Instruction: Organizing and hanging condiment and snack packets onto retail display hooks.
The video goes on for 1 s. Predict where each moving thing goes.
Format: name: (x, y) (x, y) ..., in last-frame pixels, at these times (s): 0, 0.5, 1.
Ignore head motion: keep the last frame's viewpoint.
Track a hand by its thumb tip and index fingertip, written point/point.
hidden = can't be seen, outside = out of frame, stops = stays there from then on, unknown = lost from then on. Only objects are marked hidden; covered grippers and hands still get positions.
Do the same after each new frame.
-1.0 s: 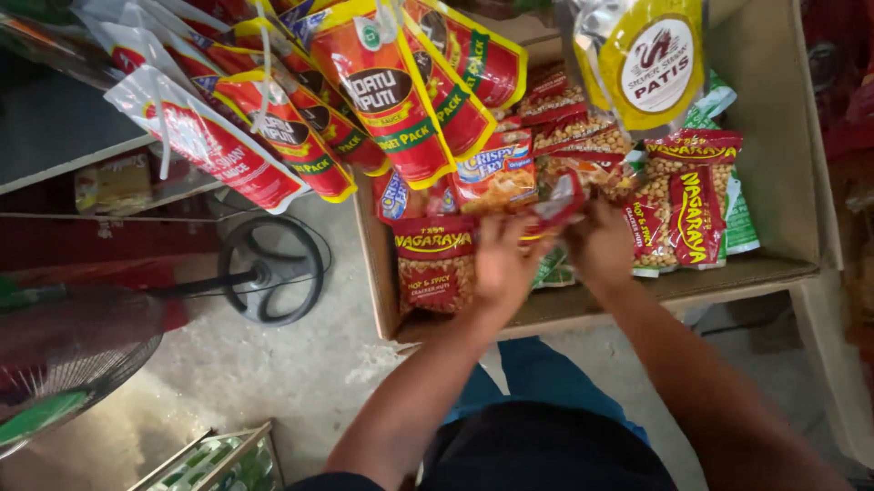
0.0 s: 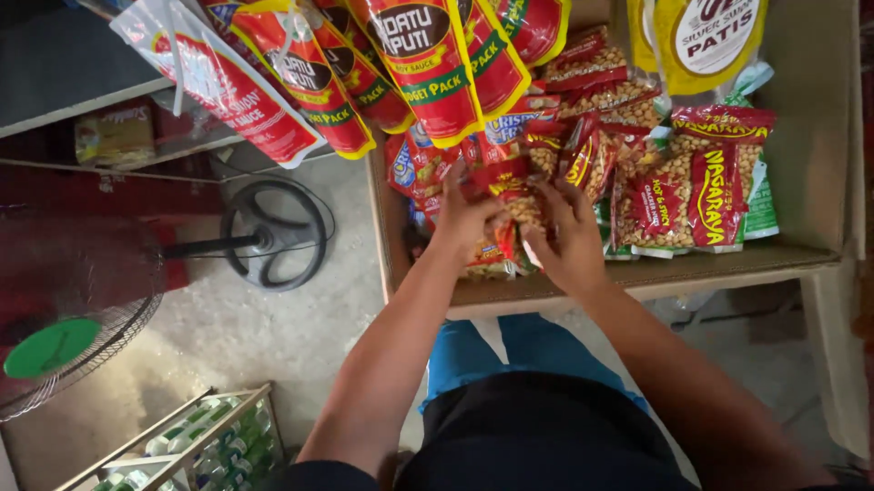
red Nagaraya cracker nut packet: (513, 198) (544, 188) (551, 181)
strip of red Crispy Fry sachets: (481, 243) (482, 221) (507, 233)
left hand: (499, 205)/(467, 163) (458, 224)/(435, 194) (525, 196)/(512, 167)
right hand: (525, 229)/(542, 183) (566, 214)/(565, 194) (571, 210)/(579, 171)

